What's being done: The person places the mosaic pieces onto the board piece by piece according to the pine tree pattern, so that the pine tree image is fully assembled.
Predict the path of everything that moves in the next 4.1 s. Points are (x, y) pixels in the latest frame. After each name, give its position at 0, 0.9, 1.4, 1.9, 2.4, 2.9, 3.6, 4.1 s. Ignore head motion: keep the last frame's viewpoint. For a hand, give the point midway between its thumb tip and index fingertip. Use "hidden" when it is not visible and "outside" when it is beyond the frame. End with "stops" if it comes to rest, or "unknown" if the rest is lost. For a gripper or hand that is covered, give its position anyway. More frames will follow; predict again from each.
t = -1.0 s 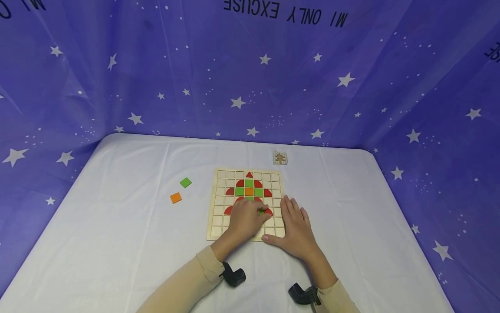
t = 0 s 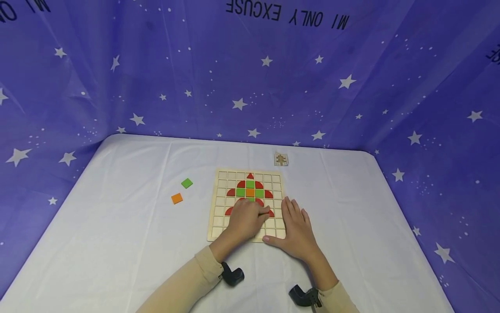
green square tile: (187, 183) (187, 183) (187, 183) (187, 183) (187, 183) (191, 185) (232, 210) (249, 221)
left hand: (269, 213) (268, 213) (268, 213) (243, 202) (183, 184) (187, 185) (229, 211) (249, 223)

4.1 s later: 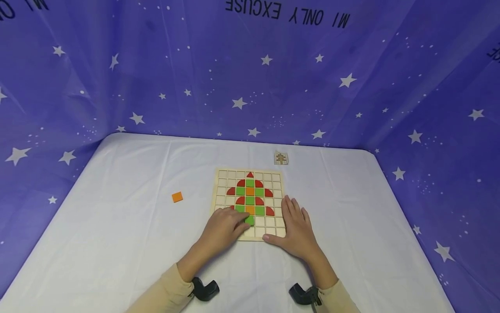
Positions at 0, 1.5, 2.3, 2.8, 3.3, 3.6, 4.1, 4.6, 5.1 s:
orange square tile: (177, 197) (177, 197) (177, 197) (177, 197) (177, 197) (177, 197) (180, 198) (213, 212) (249, 233)
left hand: (249, 222) (251, 224) (250, 224) (250, 223) (220, 208) (181, 197) (175, 200) (210, 215) (246, 236)

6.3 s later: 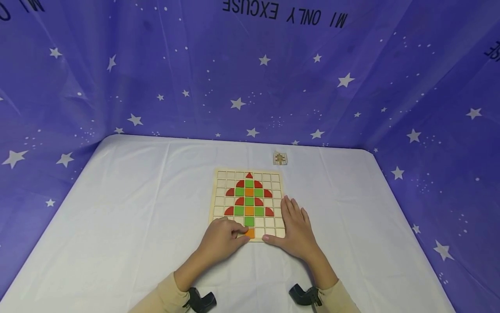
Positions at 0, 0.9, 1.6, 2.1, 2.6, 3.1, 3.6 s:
left hand: (248, 236) (248, 235) (248, 235) (245, 222) (240, 175) (249, 175) (248, 177)

